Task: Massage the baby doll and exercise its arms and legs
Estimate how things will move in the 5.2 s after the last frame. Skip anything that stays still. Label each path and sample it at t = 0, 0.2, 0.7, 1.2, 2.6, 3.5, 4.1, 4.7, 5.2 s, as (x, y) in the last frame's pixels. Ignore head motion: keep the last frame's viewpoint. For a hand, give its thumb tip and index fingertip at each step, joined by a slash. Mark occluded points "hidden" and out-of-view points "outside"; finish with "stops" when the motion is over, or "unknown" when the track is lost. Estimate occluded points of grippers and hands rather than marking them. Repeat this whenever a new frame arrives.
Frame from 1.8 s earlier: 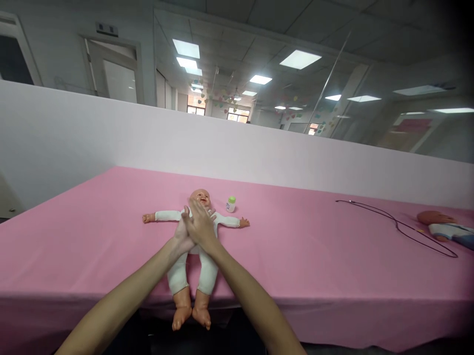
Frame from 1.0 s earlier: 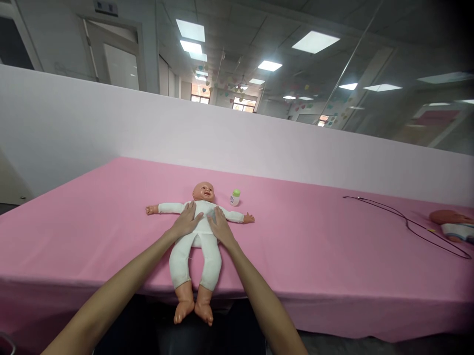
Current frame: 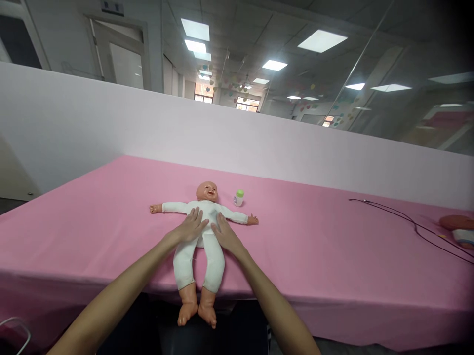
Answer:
left hand: (207, 223)/(205, 212) (213, 217)/(209, 208) (204, 224)/(201, 212) (198, 223)/(192, 212) (188, 218)/(190, 219) (190, 222)/(191, 219) (155, 294)/(156, 281) (186, 235)/(187, 230) (169, 262)/(170, 252)
right hand: (212, 222)/(215, 213) (204, 222)/(202, 208) (209, 224)/(211, 213) (225, 208)/(221, 205) (220, 208)/(220, 214) (218, 210)/(219, 213) (252, 203)/(250, 209) (239, 201)/(237, 204) (239, 200)/(237, 203)

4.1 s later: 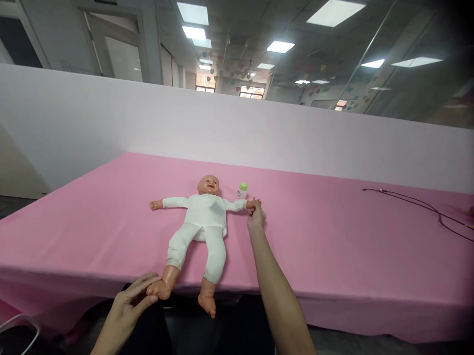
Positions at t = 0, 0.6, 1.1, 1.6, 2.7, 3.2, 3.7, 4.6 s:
left hand: (156, 291)/(159, 277) (186, 232)/(189, 226) (170, 259)/(172, 249) (173, 243)/(176, 236) (161, 288)/(165, 276) (192, 213)/(196, 213) (162, 291)/(166, 279) (166, 297)/(171, 285)
right hand: (256, 197)/(255, 203) (242, 196)/(241, 199) (242, 194)/(240, 197) (247, 195)/(247, 202) (257, 200)/(255, 207) (222, 204)/(225, 209) (255, 201)/(254, 208) (256, 202)/(255, 210)

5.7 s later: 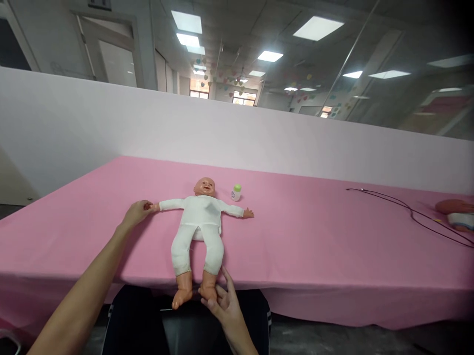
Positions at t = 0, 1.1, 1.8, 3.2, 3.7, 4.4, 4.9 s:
right hand: (210, 301)/(220, 263) (216, 236)/(214, 229) (208, 224)/(209, 214) (220, 279)/(220, 263) (211, 230)/(212, 220) (207, 229)/(209, 220) (218, 280)/(219, 264)

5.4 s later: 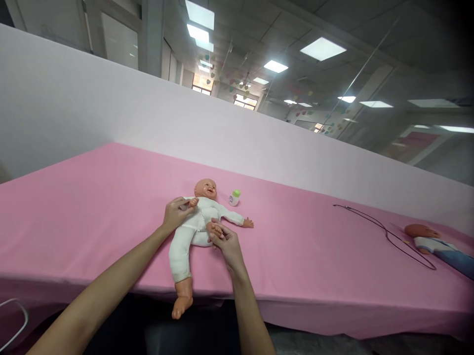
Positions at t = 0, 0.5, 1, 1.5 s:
left hand: (194, 205)/(193, 204) (174, 189)/(174, 195) (185, 196)/(182, 192) (159, 193)/(155, 196)
right hand: (208, 234)/(208, 225) (216, 285)/(216, 268) (214, 250)/(214, 239) outside/(214, 308)

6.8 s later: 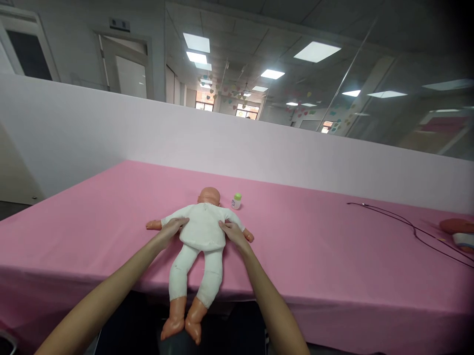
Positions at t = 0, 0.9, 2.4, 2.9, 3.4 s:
left hand: (190, 216)/(191, 218) (181, 209)/(179, 201) unknown
right hand: (222, 217)/(220, 229) (236, 217)/(241, 209) (214, 202)/(220, 191) (211, 210)/(210, 200) (211, 212)/(208, 213)

